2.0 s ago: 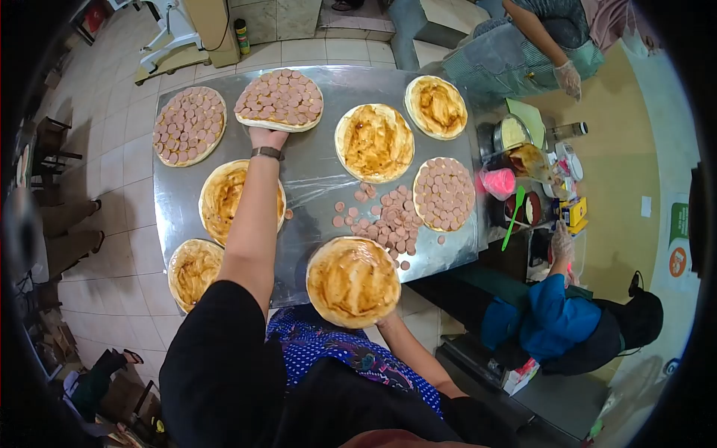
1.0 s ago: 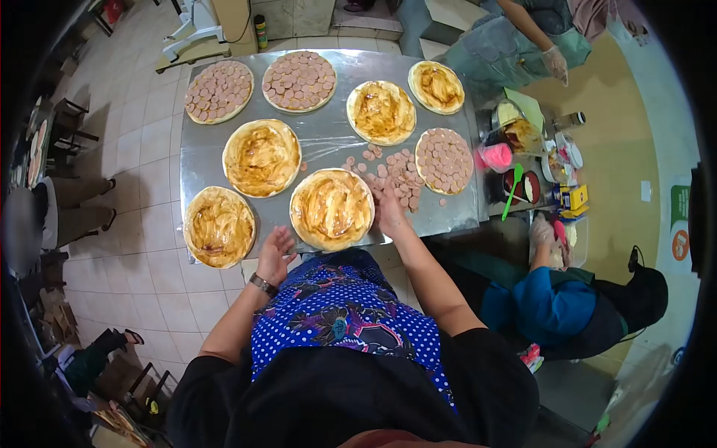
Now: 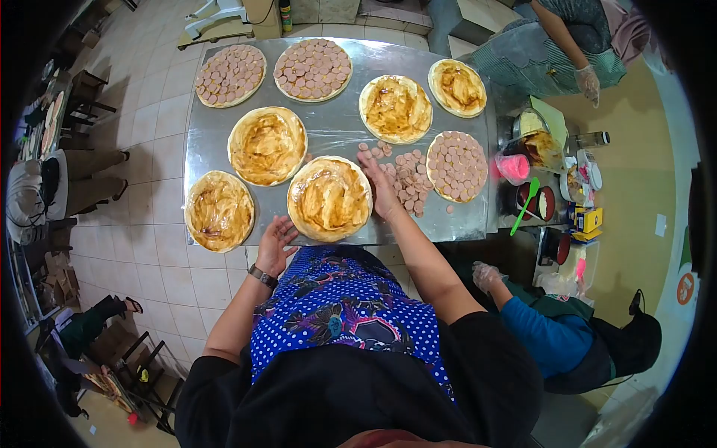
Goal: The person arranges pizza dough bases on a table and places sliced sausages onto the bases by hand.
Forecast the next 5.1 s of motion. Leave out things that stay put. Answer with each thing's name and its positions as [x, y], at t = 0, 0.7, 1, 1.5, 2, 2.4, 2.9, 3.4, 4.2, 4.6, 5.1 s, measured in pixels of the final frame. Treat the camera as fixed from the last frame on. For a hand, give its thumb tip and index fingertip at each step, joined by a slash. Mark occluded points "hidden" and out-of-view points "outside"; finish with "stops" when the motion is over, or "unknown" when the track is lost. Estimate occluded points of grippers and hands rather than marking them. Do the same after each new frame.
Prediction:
sausage slice: hidden [371, 156] [336, 165] stops
sausage slice: hidden hidden hidden hidden hidden hidden [412, 215] [397, 220] [343, 173] stops
left hand: [275, 216]/[289, 218] [276, 219]/[288, 217] [280, 216]/[289, 212] [293, 211]/[292, 199] [381, 243]/[375, 227] [381, 251]/[369, 226] [371, 203]/[371, 189] [283, 202]/[281, 193] [278, 226]/[268, 212] [290, 222]/[282, 206] [322, 199]/[321, 182]
right hand: [374, 159]/[355, 159] [370, 155]/[370, 154] [335, 164]/[336, 162] [382, 195]/[379, 189] [394, 223]/[388, 217] [389, 197]/[368, 200] [411, 213]/[412, 209] [395, 216]/[400, 212] [352, 177]/[351, 174] [346, 174]/[352, 170] [358, 180]/[362, 179]

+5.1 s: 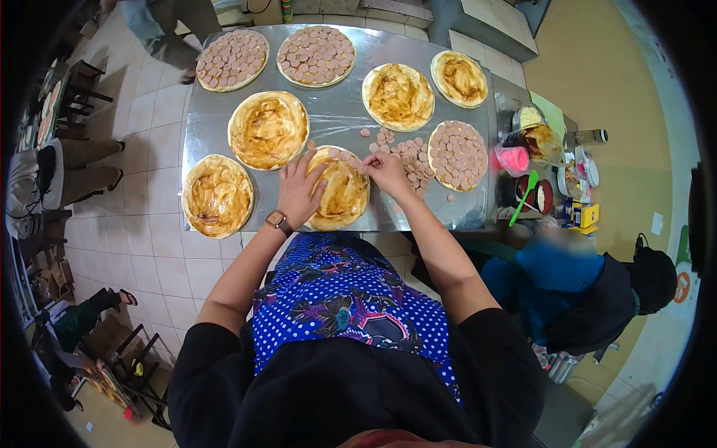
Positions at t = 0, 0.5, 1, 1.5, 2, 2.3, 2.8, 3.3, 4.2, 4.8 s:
sausage slice: hidden hidden [397, 157] [362, 179] stops
sausage slice: hidden hidden hidden hidden [387, 145] [392, 165] [362, 189] stops
left hand: [325, 183]/[325, 165] [336, 169]/[341, 152] [330, 181]/[333, 163] [322, 197]/[324, 176] [318, 204]/[319, 185] [318, 207]/[324, 188] [342, 193]/[364, 181] [326, 196]/[342, 176] [300, 219]/[308, 199] [323, 238]/[335, 223]
right hand: [361, 166]/[365, 164] [371, 166]/[368, 160] [399, 159]/[399, 152] [373, 168]/[376, 168] [394, 147]/[396, 140] [394, 164]/[392, 159] [362, 191]/[364, 189] [365, 199]/[368, 198] [354, 211]/[356, 207] [386, 204]/[390, 203]

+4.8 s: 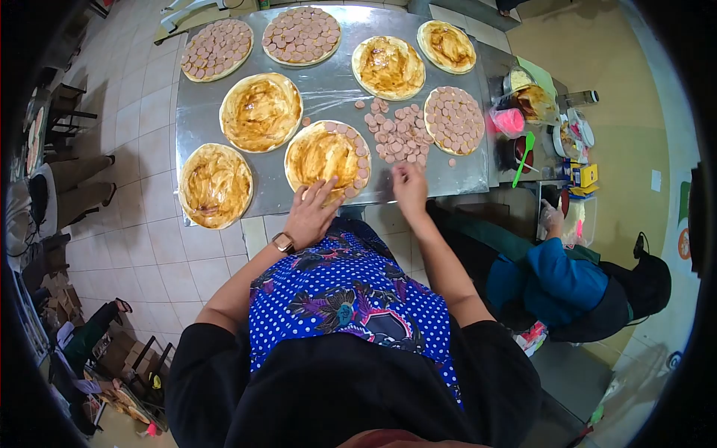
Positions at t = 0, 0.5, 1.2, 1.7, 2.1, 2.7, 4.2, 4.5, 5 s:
left hand: [331, 213]/[342, 195] [344, 216]/[351, 192] [329, 232]/[323, 213] [351, 224]/[341, 202] [344, 233]/[328, 218] [328, 245]/[311, 232] [325, 220]/[307, 204] [322, 217]/[307, 200] [317, 221]/[297, 206]
right hand: [391, 172]/[395, 171] [398, 172]/[402, 167] [338, 197]/[340, 194] [395, 153]/[391, 147] [350, 187]/[344, 183] [314, 203]/[313, 197] [336, 152]/[337, 148] [382, 140]/[387, 133] [303, 194]/[305, 187]

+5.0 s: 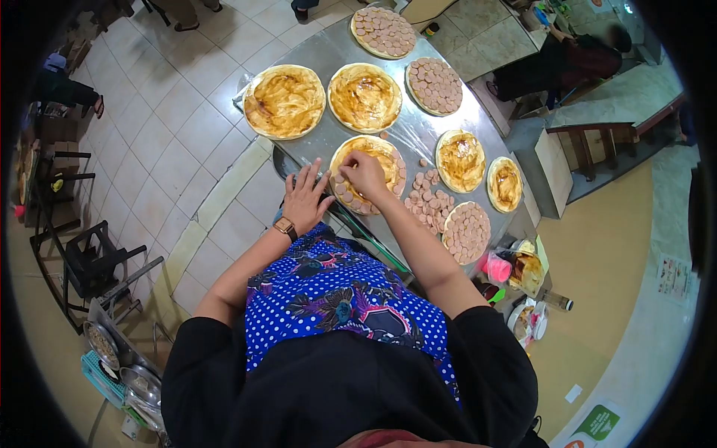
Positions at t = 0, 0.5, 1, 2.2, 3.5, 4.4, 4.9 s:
left hand: [332, 197]/[329, 172] [333, 190]/[339, 168] [333, 187]/[337, 166] [332, 182]/[338, 160] unknown
right hand: [341, 169]/[347, 166] [347, 187]/[343, 180] [427, 196]/[432, 194] [373, 151]/[378, 152] [440, 191]/[440, 188] [356, 149]/[359, 148] [418, 170]/[420, 170]

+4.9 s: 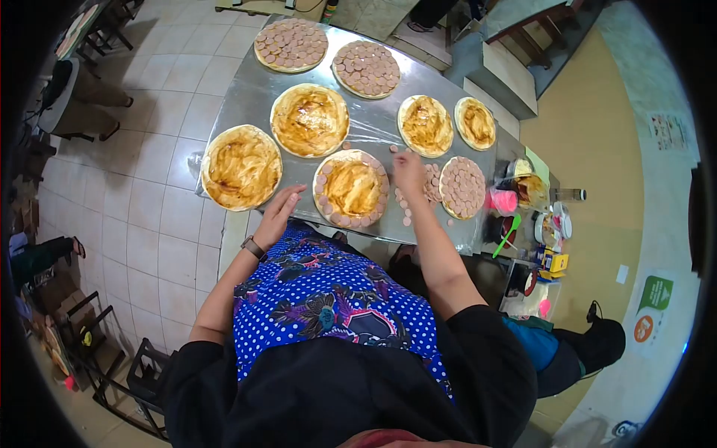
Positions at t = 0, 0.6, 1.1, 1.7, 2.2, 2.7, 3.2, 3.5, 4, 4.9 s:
right hand: [388, 160]/[389, 158] [358, 164]/[359, 161] [362, 155]/[363, 152] [418, 174]/[421, 171] [340, 155]/[344, 153] [403, 155]/[404, 152] [398, 155]/[400, 151] [363, 161]/[361, 155] [347, 169]/[348, 164] [356, 156]/[359, 155]

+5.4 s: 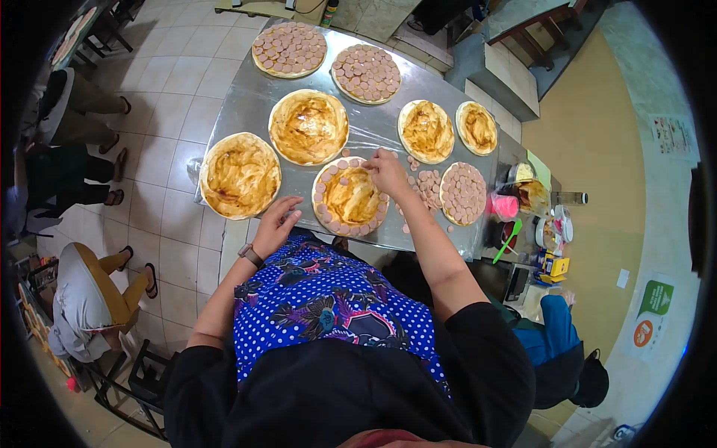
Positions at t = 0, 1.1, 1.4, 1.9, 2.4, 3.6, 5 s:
left hand: [298, 214]/[303, 200] [303, 221]/[307, 208] [304, 222]/[308, 208] [298, 225]/[301, 210] [303, 224]/[307, 209] [313, 226]/[316, 212] [317, 230]/[320, 216]
right hand: [373, 168]/[366, 167] [427, 174]/[431, 169] [380, 171]/[386, 171] [422, 168]/[424, 166] [416, 170]/[418, 166] [430, 174]/[434, 173] [438, 181]/[439, 175]

